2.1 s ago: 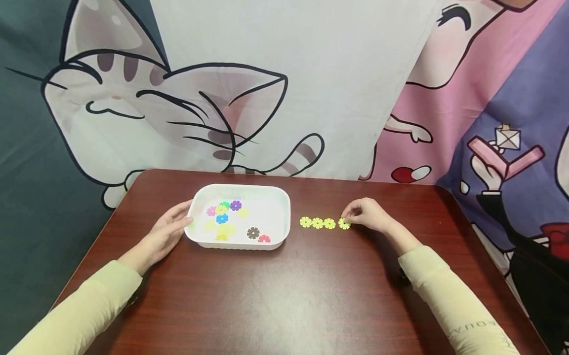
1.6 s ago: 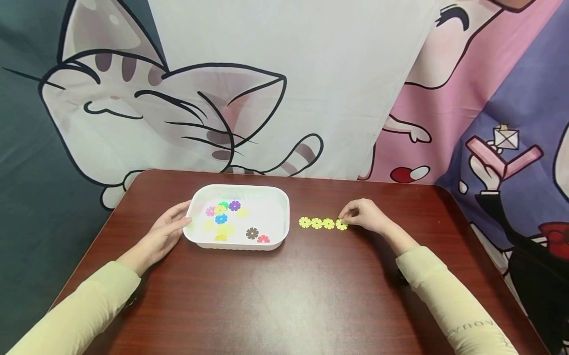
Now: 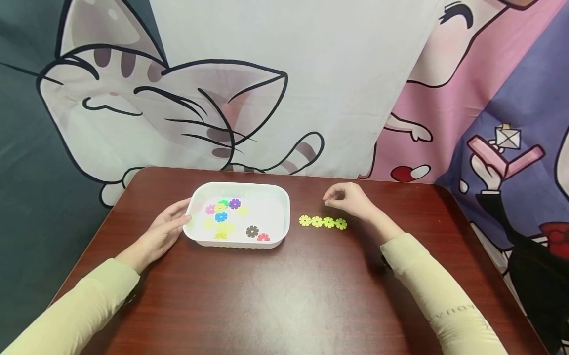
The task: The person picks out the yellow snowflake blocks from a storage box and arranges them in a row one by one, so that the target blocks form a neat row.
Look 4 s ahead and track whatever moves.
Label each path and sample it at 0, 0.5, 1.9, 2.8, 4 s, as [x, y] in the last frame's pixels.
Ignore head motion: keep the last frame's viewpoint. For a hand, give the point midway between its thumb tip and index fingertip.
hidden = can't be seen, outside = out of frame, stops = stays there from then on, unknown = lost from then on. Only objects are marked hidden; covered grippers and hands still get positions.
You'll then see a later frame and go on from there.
right hand: [325, 202] [291, 192] [239, 210] stops

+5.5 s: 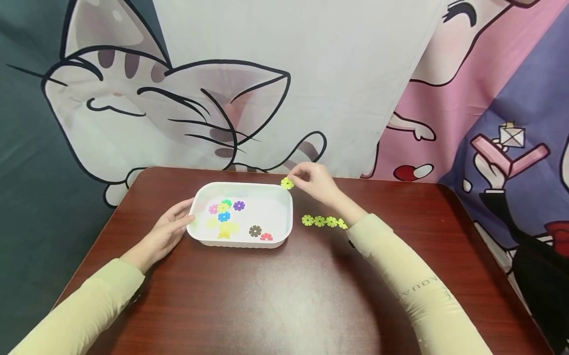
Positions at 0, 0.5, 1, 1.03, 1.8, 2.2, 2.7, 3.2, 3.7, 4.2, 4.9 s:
yellow snowflake block: [287, 183] [325, 185] [350, 204] [352, 206] [357, 222] stops
right hand: [288, 178] [327, 181] [352, 200] [353, 201] [359, 218] [359, 221] [357, 222] [356, 221] [332, 207] [292, 193] [247, 203]

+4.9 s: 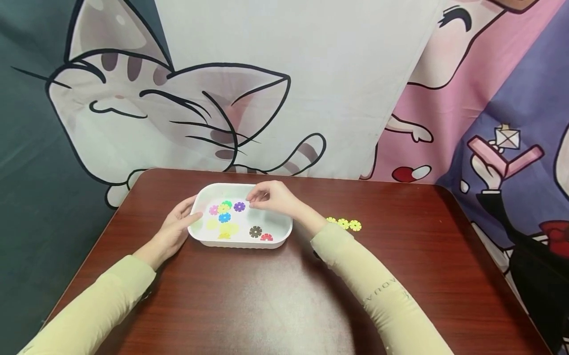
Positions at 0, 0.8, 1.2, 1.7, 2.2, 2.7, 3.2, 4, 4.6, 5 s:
yellow snowflake block: [226, 228] [226, 228] [226, 228] [226, 228] [224, 227] [224, 224] [224, 216] [255, 196] [303, 185] [333, 189]
right hand: [248, 204] [225, 222] [224, 225] [222, 229] [222, 229] [222, 221] [222, 214] [255, 192] [305, 181] [336, 185]

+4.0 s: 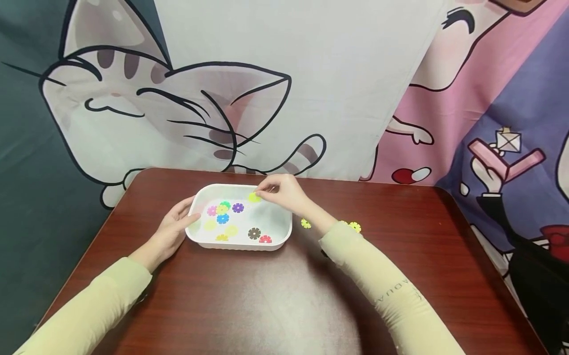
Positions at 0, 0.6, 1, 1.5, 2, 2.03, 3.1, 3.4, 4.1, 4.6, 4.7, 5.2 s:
yellow snowflake block: [254, 197] [303, 186] [333, 191] [361, 207] [369, 224] [369, 225] stops
right hand: [254, 193] [304, 182] [336, 187] [363, 204] [371, 220] [371, 221] [368, 225] [368, 224] [366, 221] [346, 212] [340, 210] [306, 205]

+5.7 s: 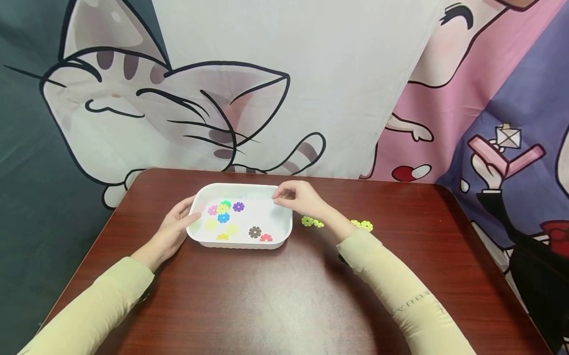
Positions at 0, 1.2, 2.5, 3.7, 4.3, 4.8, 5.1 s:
yellow snowflake block: [233, 230] [233, 230] [232, 229] [231, 225] [245, 209] [277, 203] [298, 204]
right hand: [274, 201] [229, 225] [229, 232] [228, 223] [243, 206] [276, 200] [299, 199]

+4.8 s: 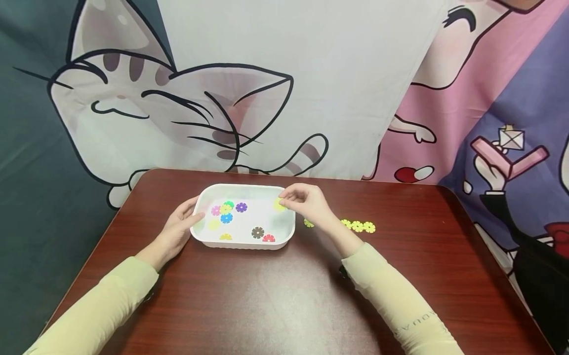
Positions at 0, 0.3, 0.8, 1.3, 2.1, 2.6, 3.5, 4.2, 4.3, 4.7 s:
yellow snowflake block: [280, 204] [301, 205] [335, 201] [361, 206] [382, 218] [382, 225] stops
right hand: [279, 200] [301, 200] [338, 198] [363, 202] [384, 215] [383, 223] [382, 226] [382, 218] [380, 217] [361, 214]

